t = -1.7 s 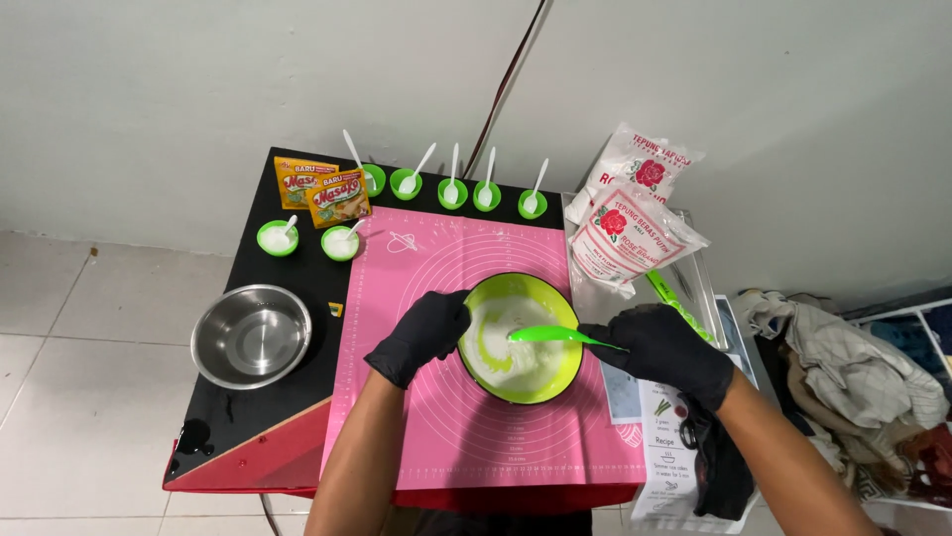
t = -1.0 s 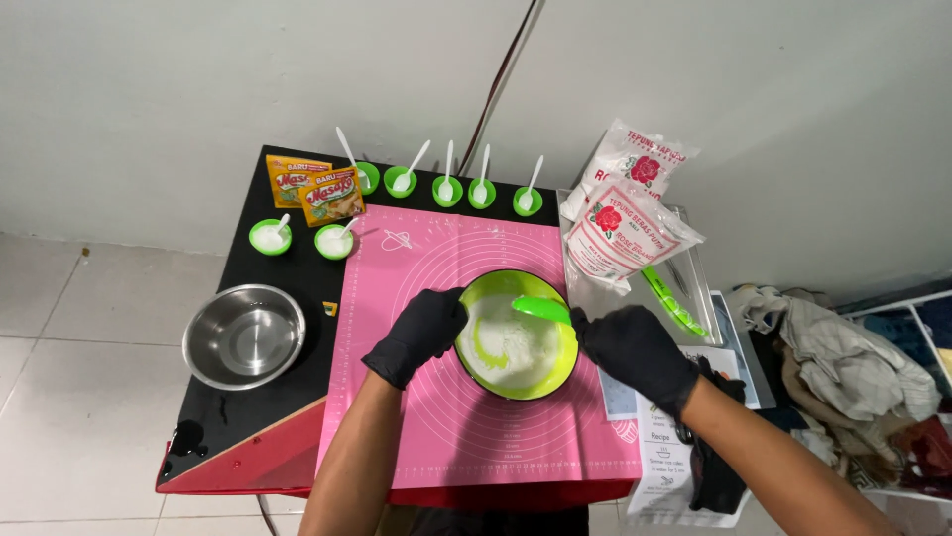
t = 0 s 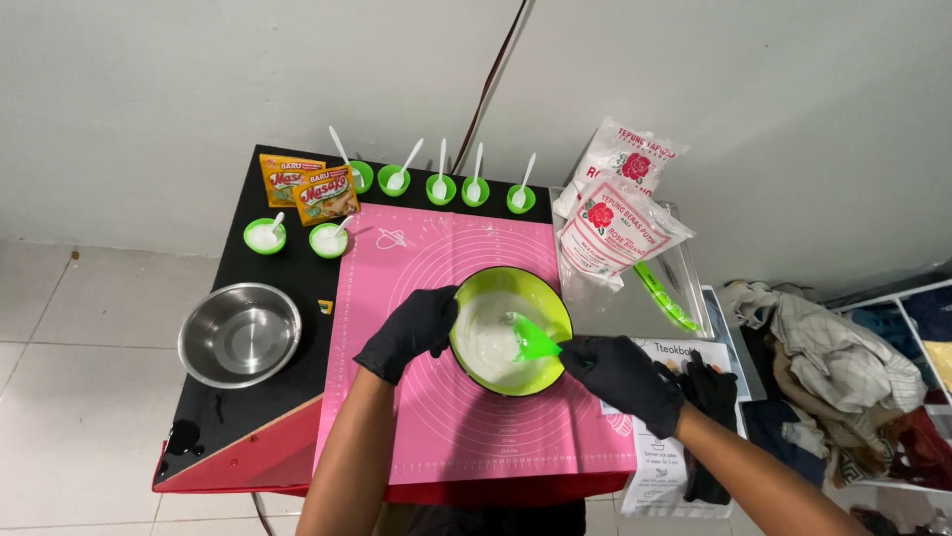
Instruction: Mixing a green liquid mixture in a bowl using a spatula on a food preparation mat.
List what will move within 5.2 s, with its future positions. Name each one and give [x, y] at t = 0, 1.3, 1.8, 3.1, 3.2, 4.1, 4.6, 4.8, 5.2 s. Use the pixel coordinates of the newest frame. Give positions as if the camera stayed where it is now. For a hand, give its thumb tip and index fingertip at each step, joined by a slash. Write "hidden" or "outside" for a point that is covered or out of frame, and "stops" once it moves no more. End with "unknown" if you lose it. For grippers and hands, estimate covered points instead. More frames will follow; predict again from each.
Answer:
green plastic spatula: [550, 345] [563, 355] [541, 358] [551, 326] [545, 333] [557, 337] [555, 352] [558, 322] [512, 329]
right hand: [558, 354]/[557, 348] [599, 384]/[583, 352] [552, 368]/[549, 355] [571, 355]/[566, 330] [552, 365]/[580, 356] [599, 366]/[573, 343] [582, 376]/[575, 356] [577, 355]/[579, 333] [530, 356]/[538, 342]

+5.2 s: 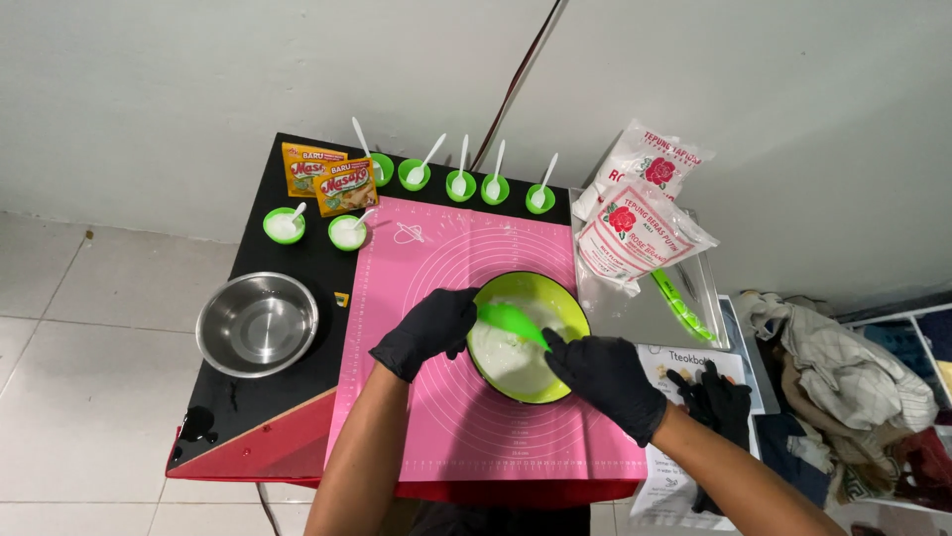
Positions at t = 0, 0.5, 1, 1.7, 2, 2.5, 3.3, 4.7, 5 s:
lime green mixing bowl: [528, 337] [532, 340] [529, 334] [526, 336] [526, 336] [524, 336] [524, 332] [517, 317] [518, 325]
green plastic spatula: [530, 331] [556, 376] [568, 319] [561, 360] [557, 350] [536, 354] [553, 314] [572, 331] [555, 307]
left hand: [475, 314]/[483, 299] [481, 317]/[488, 300] [479, 313]/[484, 285] [475, 313]/[478, 296] [476, 312]/[480, 296] [474, 310]/[479, 298] [471, 310]/[476, 298] [465, 318]/[466, 303] [469, 324]/[454, 352]
right hand: [547, 359]/[556, 345] [589, 396]/[591, 390] [589, 351]/[593, 332] [591, 375]/[588, 355] [590, 370]/[582, 352] [575, 370]/[566, 356] [579, 339]/[572, 321] [617, 362]/[601, 334] [595, 329]/[584, 317]

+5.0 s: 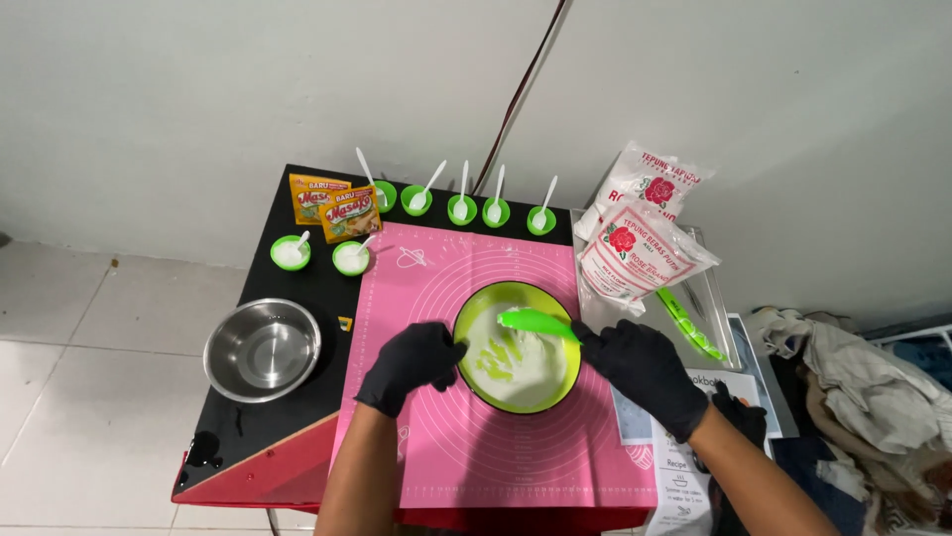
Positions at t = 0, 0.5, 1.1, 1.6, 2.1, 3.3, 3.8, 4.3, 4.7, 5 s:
green plastic spatula: [555, 328] [570, 354] [555, 355] [576, 343] [590, 372] [562, 346] [578, 327] [579, 331] [568, 338] [573, 329]
left hand: [467, 346]/[453, 375] [469, 307]/[466, 304] [458, 309]/[462, 319] [463, 319]/[466, 318] [466, 321]/[473, 325] [466, 325]/[472, 332] [457, 325]/[464, 339] [456, 327]/[464, 339] [465, 328]/[469, 324] [467, 323]/[470, 303]
right hand: [596, 349]/[585, 338] [615, 389]/[603, 368] [588, 388]/[570, 356] [621, 375]/[605, 359] [608, 382]/[607, 381] [587, 377]/[586, 360] [604, 379]/[603, 338] [604, 374]/[603, 342] [585, 370]/[584, 357] [589, 361]/[591, 348]

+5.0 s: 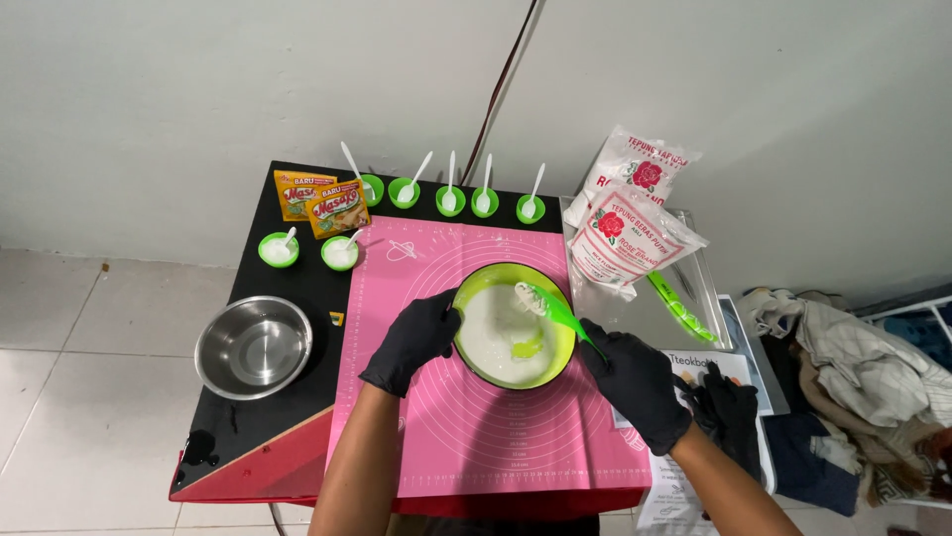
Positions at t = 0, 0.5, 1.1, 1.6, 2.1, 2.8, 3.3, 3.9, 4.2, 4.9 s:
green plastic spatula: [565, 316] [532, 342] [536, 322] [562, 356] [528, 337] [539, 319] [566, 347] [567, 350] [541, 327] [557, 332]
right hand: [582, 346]/[584, 334] [556, 369]/[550, 357] [561, 350]/[561, 343] [609, 378]/[619, 385] [562, 356]/[555, 343] [566, 338]/[562, 325] [591, 370]/[584, 353] [594, 366]/[592, 360] [570, 348]/[565, 333] [585, 357]/[590, 351]

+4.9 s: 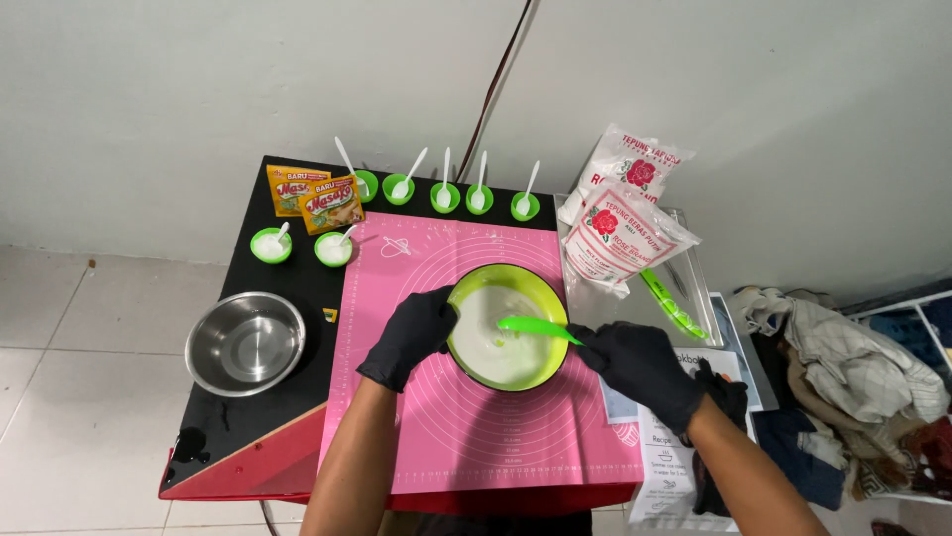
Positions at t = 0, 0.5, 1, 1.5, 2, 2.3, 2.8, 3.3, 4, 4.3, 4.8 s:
green plastic spatula: [550, 329] [552, 354] [534, 319] [570, 323] [527, 332] [552, 342] [529, 338] [537, 316] [547, 321] [518, 325] [547, 330]
right hand: [578, 353]/[583, 348] [582, 372]/[572, 360] [556, 344]/[561, 333] [592, 351]/[593, 335] [554, 361]/[550, 347] [589, 370]/[582, 357] [560, 365]/[554, 351] [562, 343]/[563, 333] [569, 344]/[579, 339] [545, 349]/[542, 336] [576, 351]/[573, 340]

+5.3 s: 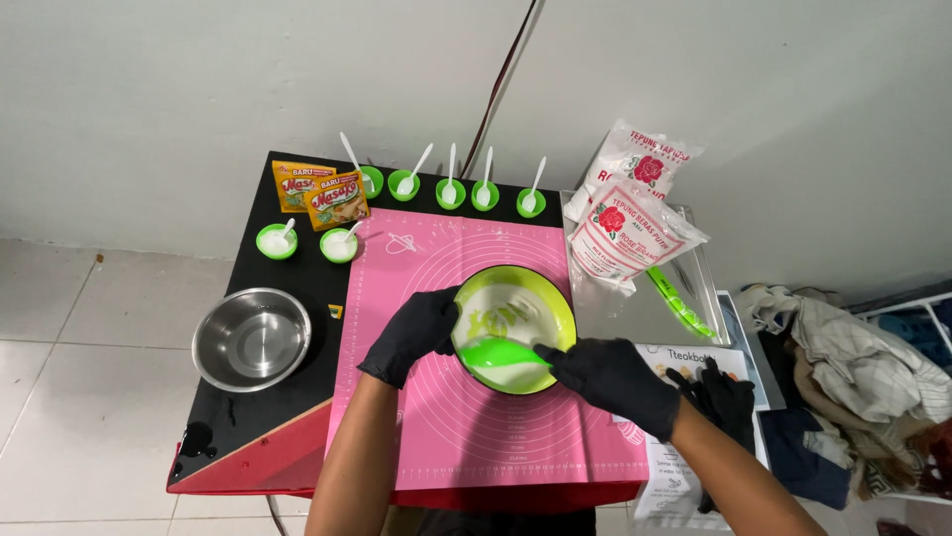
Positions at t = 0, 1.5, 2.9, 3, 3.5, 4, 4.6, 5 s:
green plastic spatula: [519, 353] [548, 383] [546, 322] [533, 320] [564, 340] [556, 354] [558, 348] [549, 349]
left hand: [455, 312]/[468, 292] [451, 314]/[464, 325] [454, 314]/[467, 311] stops
right hand: [554, 372]/[545, 358] [576, 402]/[566, 382] [570, 352]/[578, 349] [554, 346]/[554, 335] [588, 363]/[583, 348] [576, 376]/[575, 363] [584, 368]/[585, 357] [571, 368]/[567, 358]

